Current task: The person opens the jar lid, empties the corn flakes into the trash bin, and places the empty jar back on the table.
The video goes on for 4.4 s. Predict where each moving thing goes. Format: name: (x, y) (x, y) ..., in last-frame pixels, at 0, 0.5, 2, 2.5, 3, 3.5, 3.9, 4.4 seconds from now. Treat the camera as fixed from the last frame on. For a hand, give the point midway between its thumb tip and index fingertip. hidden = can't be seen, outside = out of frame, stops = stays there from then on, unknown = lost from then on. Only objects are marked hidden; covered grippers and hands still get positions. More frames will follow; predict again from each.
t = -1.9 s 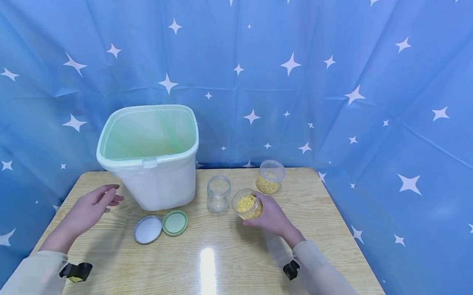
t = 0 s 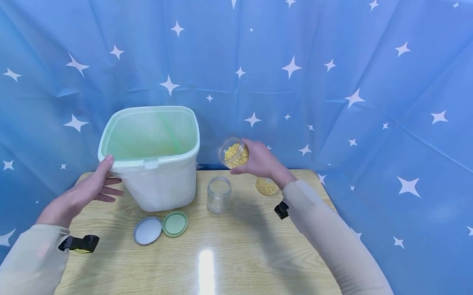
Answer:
short clear glass jar: (234, 153) (228, 141) (201, 123) (198, 121) (195, 122) (191, 122) stops
right hand: (237, 159) (233, 149) (210, 126) (207, 124) (205, 126) (205, 127) (203, 126) (201, 123)

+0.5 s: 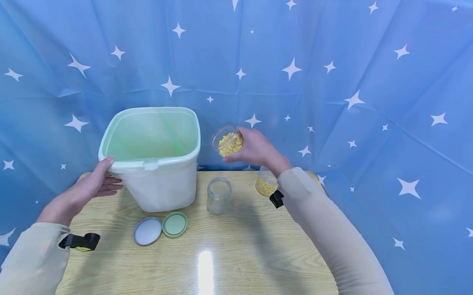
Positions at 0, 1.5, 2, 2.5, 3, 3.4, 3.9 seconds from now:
short clear glass jar: (228, 142) (202, 124) (199, 122) (196, 122) (192, 122) stops
right hand: (233, 150) (211, 127) (208, 125) (205, 127) (205, 127) (203, 126) (202, 124)

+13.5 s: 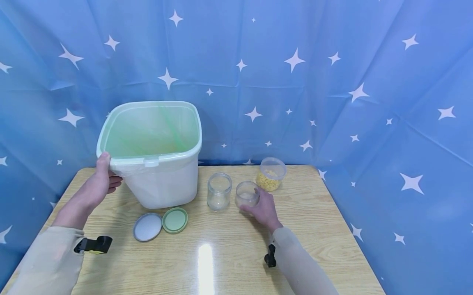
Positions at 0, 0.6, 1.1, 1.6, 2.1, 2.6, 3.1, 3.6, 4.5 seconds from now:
right hand: (253, 197) (251, 199) (250, 200) (251, 199) (257, 201) (277, 196) (278, 185) stops

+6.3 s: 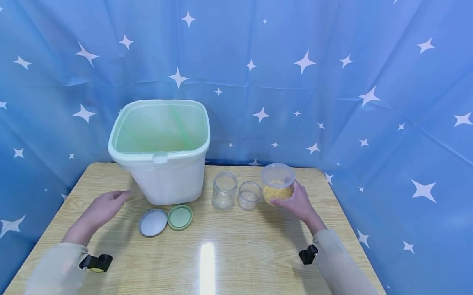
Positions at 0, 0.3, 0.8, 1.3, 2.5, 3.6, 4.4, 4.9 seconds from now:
translucent plastic jar of corn flakes: (278, 186) (277, 192) (265, 206) (247, 222) (230, 231) (230, 228) (230, 230) (231, 226)
translucent plastic screw lid: (279, 175) (277, 180) (264, 194) (243, 210) (224, 221) (223, 218) (223, 221) (224, 216)
left hand: (133, 192) (148, 202) (176, 213) (205, 216) (229, 220) stops
right hand: (283, 189) (280, 195) (270, 208) (250, 226) (235, 232) (234, 228) stops

